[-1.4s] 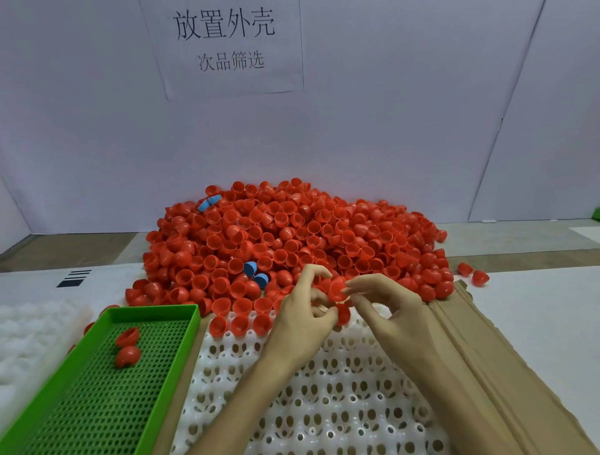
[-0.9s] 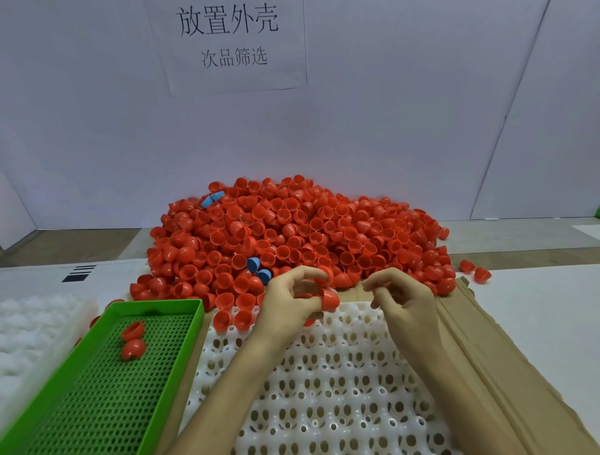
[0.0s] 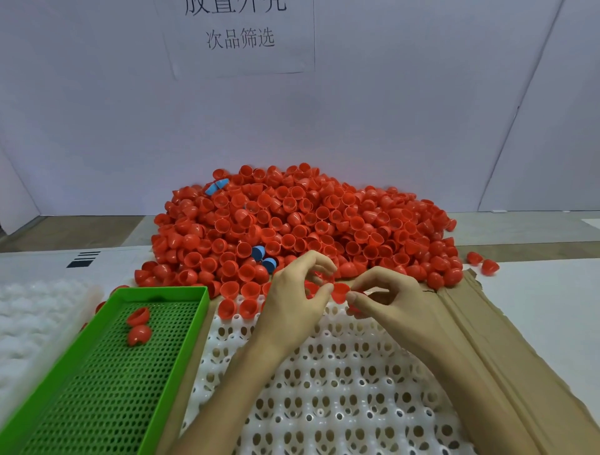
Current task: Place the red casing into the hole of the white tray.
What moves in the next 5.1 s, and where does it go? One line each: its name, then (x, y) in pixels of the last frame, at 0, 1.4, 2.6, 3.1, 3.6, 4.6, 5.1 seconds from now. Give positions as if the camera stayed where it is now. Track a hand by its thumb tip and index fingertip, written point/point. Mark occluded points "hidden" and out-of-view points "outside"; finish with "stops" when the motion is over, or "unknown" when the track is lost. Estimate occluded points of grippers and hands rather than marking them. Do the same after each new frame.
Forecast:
red hinged plastic casing: (343, 295) (342, 294) (340, 293) (156, 316) stops
red hinged plastic casing: hidden hidden hidden hidden hidden (237, 232) (293, 242)
left hand: (333, 283)/(337, 272) (338, 297)/(348, 268) (330, 287)/(348, 268) (321, 238)/(337, 236) (309, 378)/(308, 366) (310, 378)/(317, 364) (308, 375)/(317, 357)
right hand: (346, 293)/(350, 292) (350, 307)/(339, 284) (348, 300)/(338, 287) (296, 261)/(287, 268) (206, 287)/(195, 286) (255, 228)/(250, 234) unknown

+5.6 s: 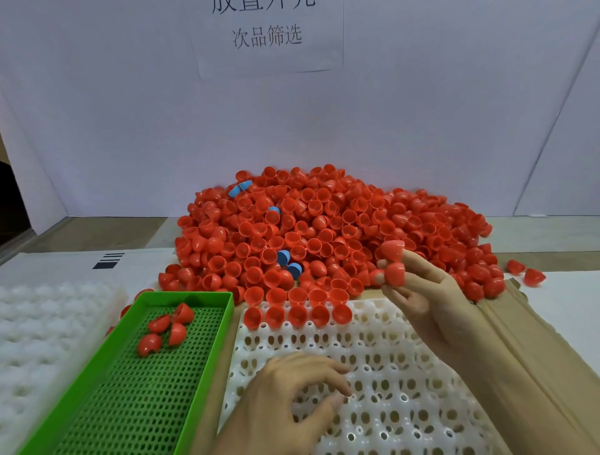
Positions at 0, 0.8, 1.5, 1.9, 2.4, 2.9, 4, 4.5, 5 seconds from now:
red hinged plastic casing: (393, 262) (362, 305) stops
red hinged plastic casing: hidden hidden (447, 275) (434, 278) (442, 269) (459, 272) (427, 291) (422, 295) (423, 302)
red plastic casing shell: hidden hidden hidden hidden (428, 271) (444, 276) (334, 324) (138, 358) (123, 352)
left hand: (350, 401)/(361, 392) (342, 391)/(358, 394) (375, 389)/(378, 380) (435, 292)/(427, 262) (442, 272)/(432, 260) (441, 267)/(434, 257) (368, 339)/(361, 308) (165, 366)/(176, 311) (435, 300)/(436, 263)
right hand: (386, 278)/(377, 256) (355, 307)/(350, 294) (436, 279)/(437, 265) (427, 292)/(430, 272) (438, 291)/(441, 272) (461, 277)/(466, 262) (448, 287)/(423, 286) (440, 292)/(418, 289) (441, 316)/(423, 297)

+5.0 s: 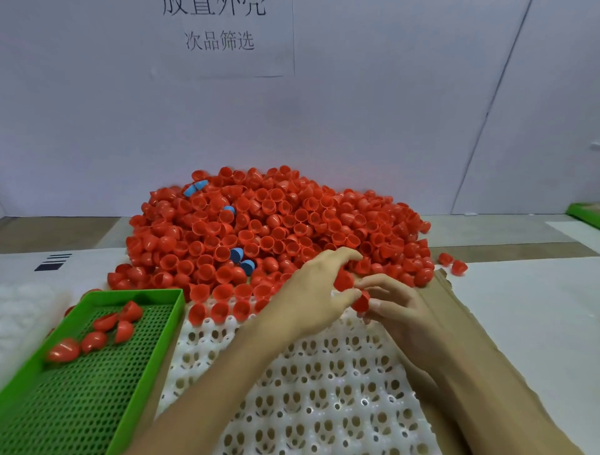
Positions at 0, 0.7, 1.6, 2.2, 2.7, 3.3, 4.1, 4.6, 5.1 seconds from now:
red hinged plastic casing: (352, 290) (360, 293) (325, 301) (325, 297) (318, 294) stops
red hinged plastic casing: hidden hidden hidden hidden (378, 274) (276, 292) (276, 290) (295, 260) (348, 268)
left hand: (361, 287)/(364, 256) (361, 296)/(364, 271) (320, 288)/(322, 285) (329, 281)/(331, 274) (335, 326)/(338, 329) (268, 281)/(280, 280) (263, 290)/(290, 290) (296, 315)/(302, 303) (332, 440)/(320, 438)
right hand: (366, 301)/(353, 286) (369, 278)/(354, 279) (384, 277)/(373, 281) (406, 281)/(402, 273) (378, 270)/(376, 271) (284, 278)/(273, 276) (283, 275)/(282, 273) (297, 261)/(293, 260) (346, 270)/(344, 271)

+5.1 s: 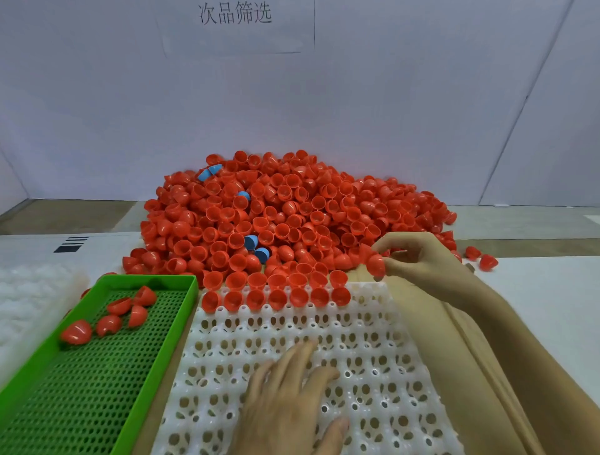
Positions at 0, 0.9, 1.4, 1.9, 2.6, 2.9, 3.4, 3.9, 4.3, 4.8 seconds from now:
red hinged plastic casing: (372, 261) (106, 317) (84, 337) stops
red hinged plastic casing: hidden (412, 265) (400, 263) (285, 326) (302, 332) (324, 332) (383, 280) (378, 287) (379, 286) (372, 287)
left hand: (349, 443)/(335, 437) (129, 339)/(120, 293) (253, 339)/(264, 300) (315, 314)/(323, 295) (316, 345)/(318, 319) (327, 355)/(337, 314) (337, 392)/(320, 401) (337, 390)/(319, 395) (339, 413)/(320, 397) (339, 433)/(329, 407)
right hand: (368, 262)/(365, 263) (412, 261)/(405, 254) (397, 270)/(405, 255) (321, 339)/(312, 317) (315, 328)/(311, 314) (323, 331)/(326, 322) (386, 278)/(377, 278) (380, 287)/(370, 283) (378, 286)/(368, 282) (431, 260)/(426, 251)

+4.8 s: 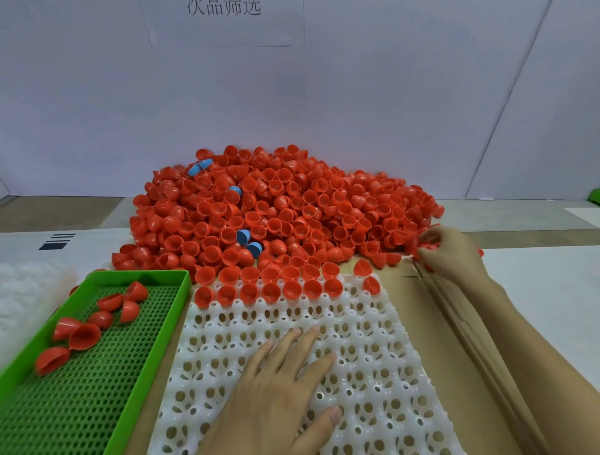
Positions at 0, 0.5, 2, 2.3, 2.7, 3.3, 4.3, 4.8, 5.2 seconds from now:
red hinged plastic casing: (424, 248) (397, 239) (313, 361) (312, 359) (320, 378) (310, 363) (344, 276) (354, 276) (351, 278)
red plastic casing shell: hidden hidden (307, 339) (322, 319) (237, 294) outside stops
left hand: (334, 418)/(323, 396) (339, 412)/(333, 382) (296, 369)/(298, 339) (301, 364)/(301, 335) (315, 377)/(310, 338) (305, 368)/(306, 346) (301, 359)/(305, 335) (321, 382)/(333, 359) (333, 296)/(329, 284)
right hand: (421, 252)/(416, 243) (400, 247)/(400, 246) (311, 330)/(298, 319) (329, 309)/(313, 301) (253, 284)/(221, 276) (227, 265)/(200, 264) (342, 274)/(335, 271) (349, 275)/(340, 275) (351, 278)/(339, 273)

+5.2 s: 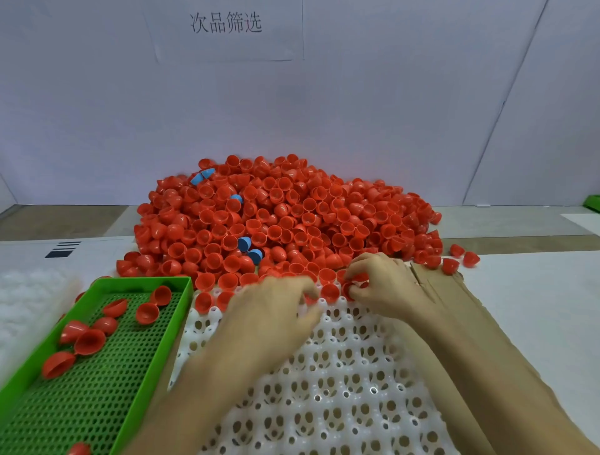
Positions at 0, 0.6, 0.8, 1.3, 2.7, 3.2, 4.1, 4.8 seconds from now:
red hinged plastic casing: hidden hidden hidden hidden hidden (409, 249) (366, 272) (377, 303)
left hand: (331, 302)/(327, 290) (301, 239)/(305, 229) (309, 229)/(308, 226) (344, 238)/(340, 234) (353, 269)/(358, 259) (404, 326)/(405, 321) (356, 252)/(358, 236) (362, 311)/(371, 292)
right hand: (349, 284)/(337, 279) (346, 282)/(336, 280) (365, 271)/(351, 273) (366, 283)/(357, 278) (367, 285)/(357, 276) (402, 249)/(402, 243) (381, 281)/(377, 285) (368, 292)/(368, 286)

